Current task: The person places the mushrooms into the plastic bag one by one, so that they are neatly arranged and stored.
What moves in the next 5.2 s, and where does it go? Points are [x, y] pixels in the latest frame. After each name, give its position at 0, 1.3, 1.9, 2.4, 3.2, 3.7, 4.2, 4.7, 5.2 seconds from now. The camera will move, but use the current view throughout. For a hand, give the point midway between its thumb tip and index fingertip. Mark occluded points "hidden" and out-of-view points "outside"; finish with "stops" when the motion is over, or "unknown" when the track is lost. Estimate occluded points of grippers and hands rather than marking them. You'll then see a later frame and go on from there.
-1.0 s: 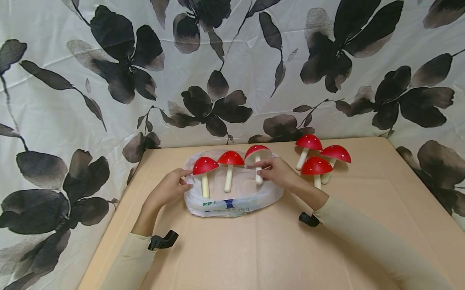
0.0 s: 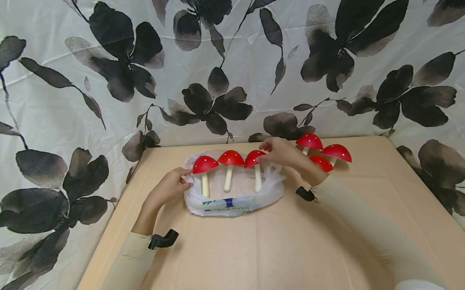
red-capped toy mushroom: [323, 164] [323, 164] [323, 164] [323, 164] [323, 164] [323, 164] [323, 164] [323, 164] [312, 197]
right hand: [259, 156] [261, 153] [263, 153] [274, 154] [303, 159] [320, 172] [327, 187] [322, 195] [318, 198]

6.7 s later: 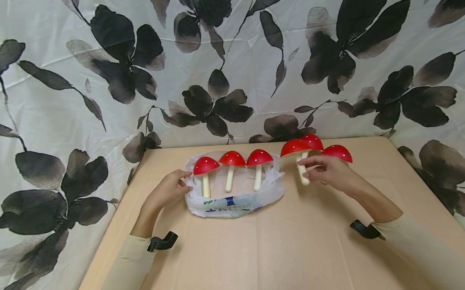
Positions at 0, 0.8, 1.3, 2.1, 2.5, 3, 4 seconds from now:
red-capped toy mushroom: [298, 155] [268, 146] [251, 148] [226, 156] [217, 160] [210, 165] [215, 172]
right hand: [301, 170] [272, 162] [256, 164] [230, 173] [221, 178] [212, 183] [222, 176]

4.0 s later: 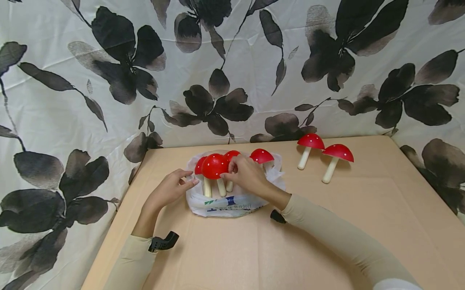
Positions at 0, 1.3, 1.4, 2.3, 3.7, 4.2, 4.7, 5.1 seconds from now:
red-capped toy mushroom: [217, 171] [215, 169] [214, 167] [208, 184] [202, 189] stops
right hand: [224, 175] [214, 164] [216, 161] [208, 179] [218, 179] [238, 171] [259, 164] [277, 162]

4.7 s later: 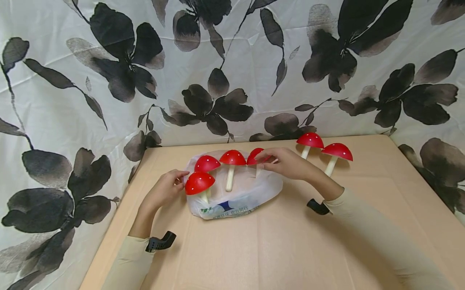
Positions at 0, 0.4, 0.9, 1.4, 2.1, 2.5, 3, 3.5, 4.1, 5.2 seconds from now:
red-capped toy mushroom: [308, 145] [308, 145] [308, 145] [308, 145] [307, 147] [303, 146] [303, 147] [297, 142] [286, 135] [251, 146]
right hand: [258, 165] [276, 163] [294, 165] [298, 165] [298, 159] [297, 158] [299, 156] [295, 152] [285, 147] [254, 161]

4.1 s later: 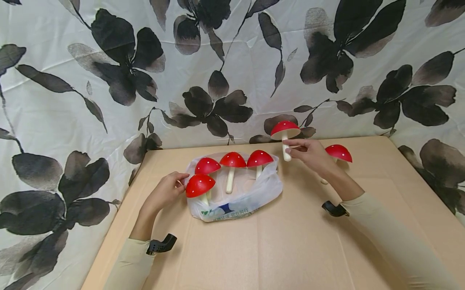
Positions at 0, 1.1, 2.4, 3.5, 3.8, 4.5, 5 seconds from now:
red-capped toy mushroom: [286, 135] [253, 146] [222, 170] [224, 180] [224, 181] [224, 180] [226, 187]
right hand: [284, 147] [254, 161] [227, 184] [233, 201] [226, 174] [223, 174] [227, 181]

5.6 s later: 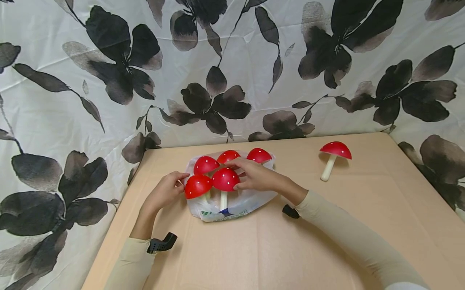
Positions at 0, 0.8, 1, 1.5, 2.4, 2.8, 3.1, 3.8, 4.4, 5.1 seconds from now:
right hand: [228, 177] [222, 177] [224, 176] [236, 175] [288, 160] [308, 162] [319, 166] [328, 176] [326, 171] [327, 161]

